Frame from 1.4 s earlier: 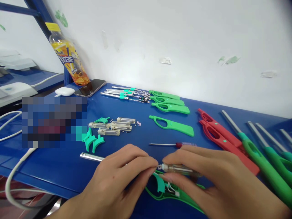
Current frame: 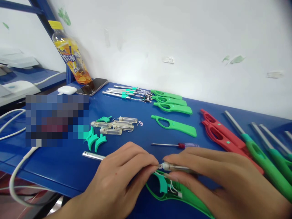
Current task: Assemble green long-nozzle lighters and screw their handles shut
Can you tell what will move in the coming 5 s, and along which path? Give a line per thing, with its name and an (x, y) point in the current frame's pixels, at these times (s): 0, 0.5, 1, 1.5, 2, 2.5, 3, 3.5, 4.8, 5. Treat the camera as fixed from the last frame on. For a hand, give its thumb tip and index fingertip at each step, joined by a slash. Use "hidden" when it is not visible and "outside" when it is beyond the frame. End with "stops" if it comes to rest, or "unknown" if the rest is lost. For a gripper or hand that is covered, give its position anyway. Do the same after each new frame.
clear lighter fuel tank: (180, 168) (181, 168) (184, 166) (180, 173) (187, 169) (187, 174) (187, 176) (186, 178) (182, 182) (183, 182)
open green lighter body with metal nozzle: (162, 184) (162, 184) (163, 184) (162, 184) (160, 181) (156, 178) (156, 180) stops
left hand: (149, 161)/(159, 168) (150, 162)/(162, 167) (133, 162)/(142, 170) (141, 156)/(142, 171) (133, 155)/(139, 170) (125, 161)/(145, 165) (134, 168)/(153, 173) (133, 166)/(155, 173) (153, 171)/(157, 182) (153, 171)/(157, 181)
right hand: (173, 168)/(165, 170) (173, 167)/(165, 168) (173, 165)/(166, 163) (169, 173)/(168, 177) (176, 168)/(170, 160) (177, 173)/(171, 177) (177, 180)/(174, 182) (176, 179)/(178, 189) (183, 178)/(181, 187) unknown

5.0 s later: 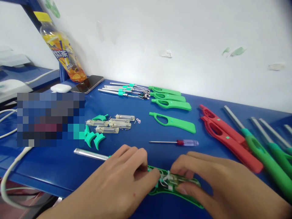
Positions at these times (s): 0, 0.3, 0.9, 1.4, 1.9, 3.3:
left hand: (150, 171)/(156, 180) (148, 168)/(153, 181) (151, 175)/(158, 178) (157, 183)/(161, 181) (158, 181)/(159, 181) (151, 171)/(155, 178)

